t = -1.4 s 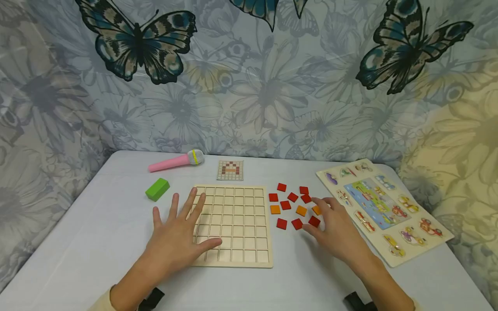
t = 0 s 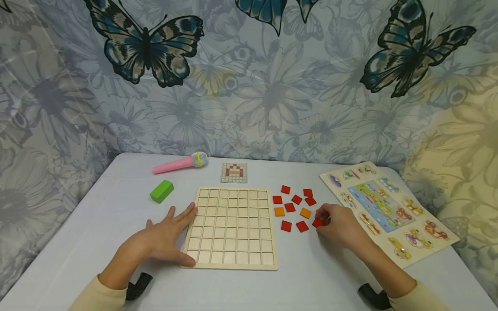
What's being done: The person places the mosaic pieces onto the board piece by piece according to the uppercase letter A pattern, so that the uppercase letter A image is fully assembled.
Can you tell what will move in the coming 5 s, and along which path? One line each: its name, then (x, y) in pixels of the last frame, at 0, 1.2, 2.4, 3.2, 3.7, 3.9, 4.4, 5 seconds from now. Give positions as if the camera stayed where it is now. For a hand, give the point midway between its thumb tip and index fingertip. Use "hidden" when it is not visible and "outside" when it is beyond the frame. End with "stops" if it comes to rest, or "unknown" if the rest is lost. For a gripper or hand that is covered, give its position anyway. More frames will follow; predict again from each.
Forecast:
red square mosaic tile: (318, 223) (290, 204) (238, 191) stops
right hand: (324, 226) (296, 205) (245, 193) (240, 195) (241, 194) (241, 195) (241, 194) (255, 185)

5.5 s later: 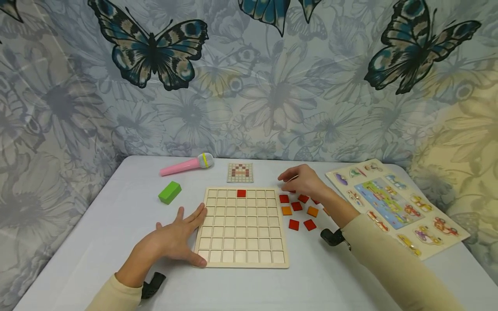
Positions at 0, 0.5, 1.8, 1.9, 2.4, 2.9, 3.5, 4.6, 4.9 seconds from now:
red square mosaic tile: (292, 188) (292, 188) (291, 187) (291, 187) (289, 185) (283, 185) (275, 187) (262, 191) (259, 194)
right hand: (287, 184) (301, 188) (299, 188) (299, 187) (297, 186) (290, 186) (281, 188) (268, 193) (265, 196)

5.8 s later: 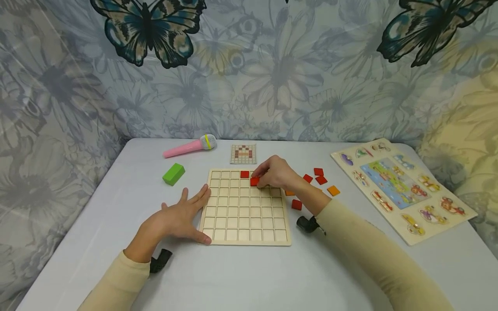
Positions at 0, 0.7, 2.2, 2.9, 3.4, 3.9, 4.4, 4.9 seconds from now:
right hand: (262, 182) (262, 183) (270, 176) (292, 176) stops

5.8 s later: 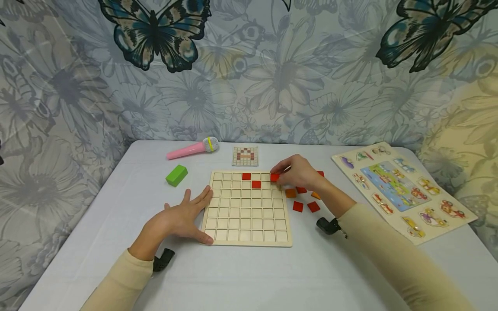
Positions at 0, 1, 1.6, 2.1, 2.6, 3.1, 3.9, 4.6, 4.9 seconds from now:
red square mosaic tile: (275, 177) (254, 181) (244, 183) (237, 184) stops
right hand: (281, 179) (260, 183) (251, 185) (244, 186) (242, 186) (243, 187) (243, 186) (248, 184) (257, 181)

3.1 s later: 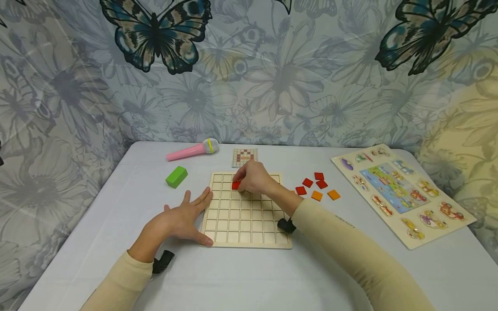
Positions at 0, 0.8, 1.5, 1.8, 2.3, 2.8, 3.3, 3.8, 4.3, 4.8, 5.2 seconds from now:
right hand: (243, 188) (243, 188) (248, 185) (256, 183) (275, 180) (295, 184) (306, 190) (309, 191) (308, 191) (307, 191) (302, 191)

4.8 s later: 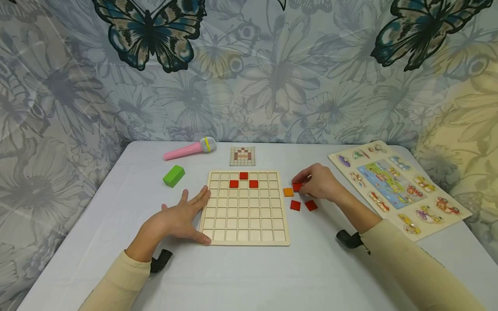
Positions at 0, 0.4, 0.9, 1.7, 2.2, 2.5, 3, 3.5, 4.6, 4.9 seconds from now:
red square mosaic tile: (297, 187) (292, 187) (282, 188) (269, 191) (266, 191) stops
right hand: (304, 188) (299, 189) (289, 190) (275, 193) (273, 194) (272, 195) (271, 195) (270, 195) (277, 185) (288, 180)

